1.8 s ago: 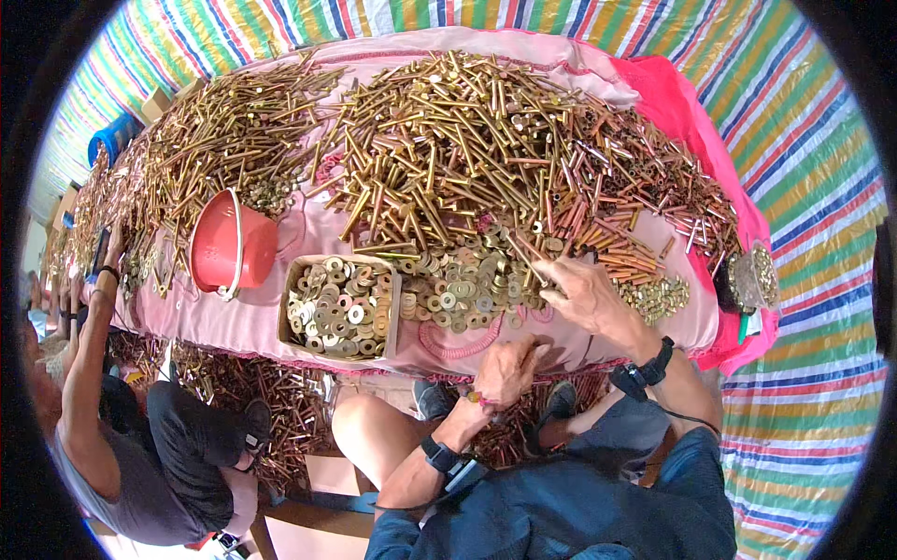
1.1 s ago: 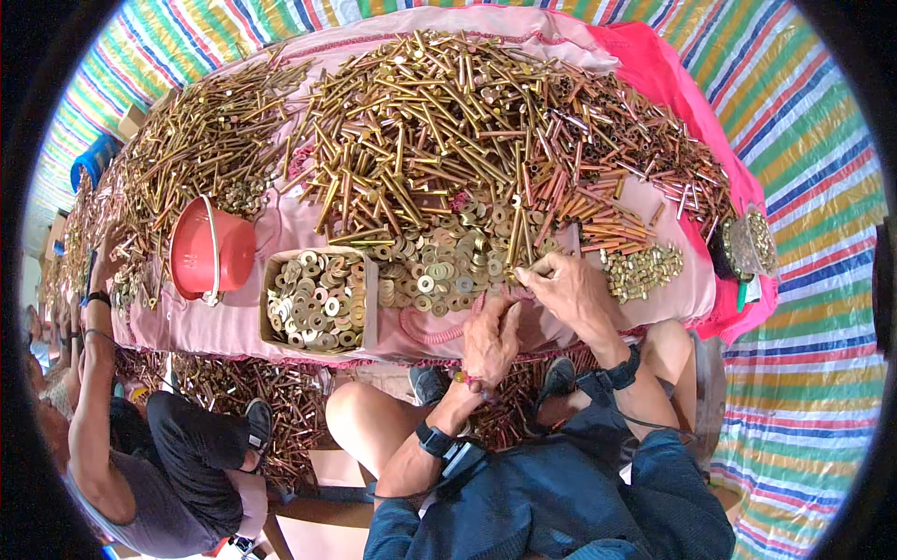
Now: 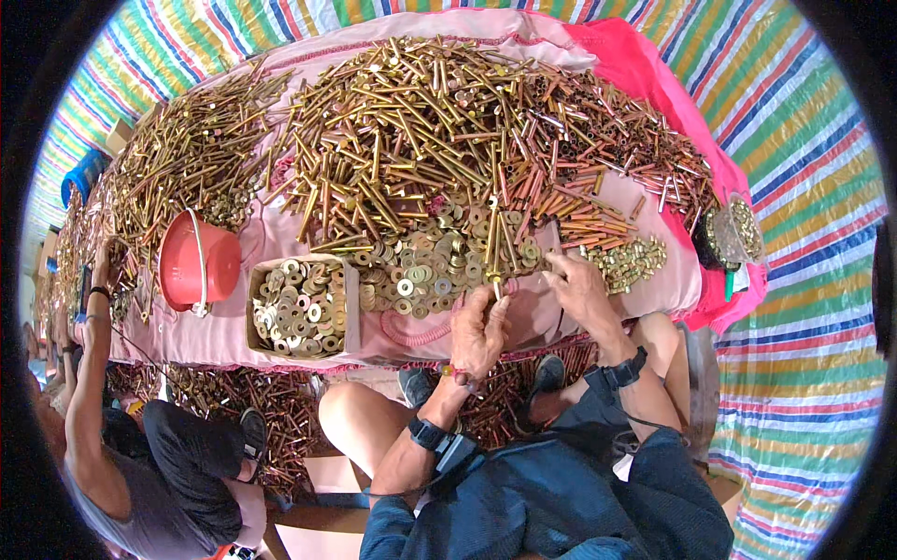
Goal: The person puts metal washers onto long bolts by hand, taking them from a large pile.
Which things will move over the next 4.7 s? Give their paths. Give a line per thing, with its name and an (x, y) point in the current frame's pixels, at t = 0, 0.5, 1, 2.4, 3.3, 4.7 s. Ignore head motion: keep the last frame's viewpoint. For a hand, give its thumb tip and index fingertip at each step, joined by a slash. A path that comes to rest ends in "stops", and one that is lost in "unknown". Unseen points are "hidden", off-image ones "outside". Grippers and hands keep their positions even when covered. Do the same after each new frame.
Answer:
copper-colored metal sleeve: hidden hidden hidden (539, 254) (514, 292) (518, 295)
flat metal washer: hidden (545, 268) (517, 282) hidden hidden hidden
right hand: (548, 273)/(550, 258) (550, 271)/(544, 265) (528, 281)/(520, 278) (541, 259)/(543, 243) (515, 308)/(509, 279) (518, 301)/(512, 279)

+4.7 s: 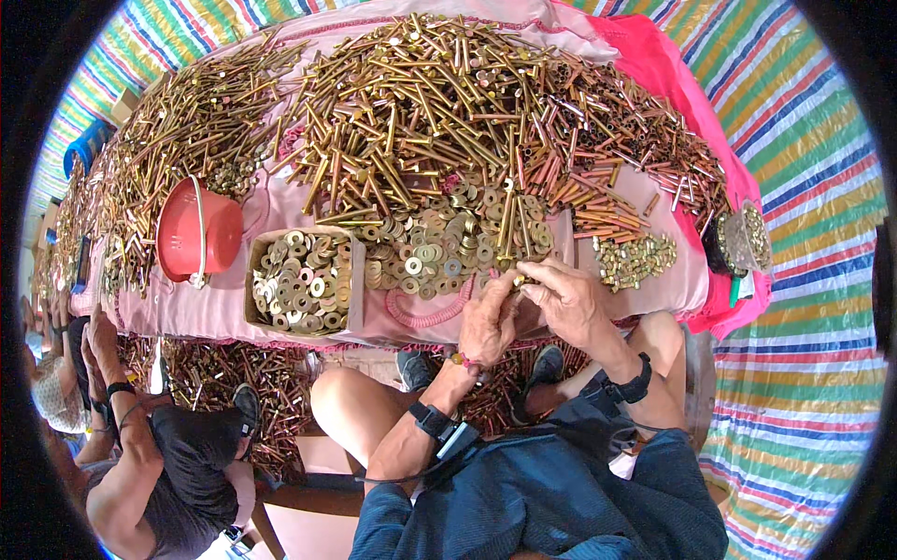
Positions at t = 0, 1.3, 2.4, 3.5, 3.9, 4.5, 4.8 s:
right hand: (527, 288)/(522, 265) (524, 288)/(524, 273) (524, 294)/(527, 279) (529, 289)/(529, 273) (519, 296)/(533, 282) (519, 293)/(529, 277) (520, 302)/(539, 286)

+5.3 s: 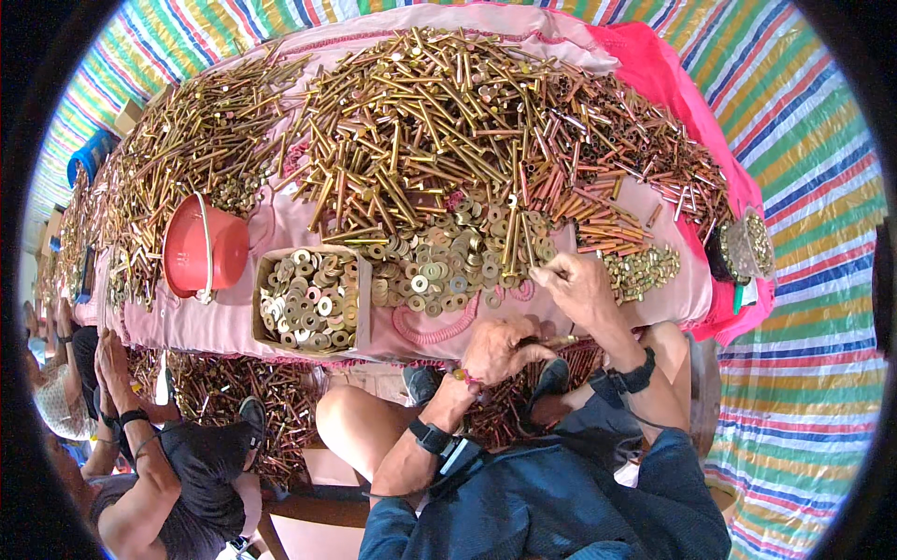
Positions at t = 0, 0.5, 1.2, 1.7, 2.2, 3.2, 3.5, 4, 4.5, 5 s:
long brass-colored bolt: (528, 242) (533, 254) (465, 300) (514, 297) (516, 298) (520, 295) (519, 296) (520, 298) (523, 297) (515, 293)
copper-colored metal sleeve: hidden hidden hidden hidden hidden hidden (591, 244) (548, 266) (546, 276) (577, 275)
left hand: (552, 355)/(539, 334) (538, 325)/(536, 311) (466, 297)/(466, 295) (515, 303)/(516, 293) (517, 308)/(517, 298) (524, 303)/(523, 285) (524, 301)/(522, 287) (525, 303)/(523, 288) (524, 306)/(524, 287) (522, 301)/(519, 278)
right hand: (536, 274)/(549, 279) (536, 282)/(544, 289) (496, 305)/(502, 291) (543, 282)/(543, 279) (561, 262)/(564, 258) (595, 250)/(591, 241) (590, 249)/(590, 237) (560, 260)/(563, 235) (548, 278)/(553, 250) (573, 276)/(575, 265)

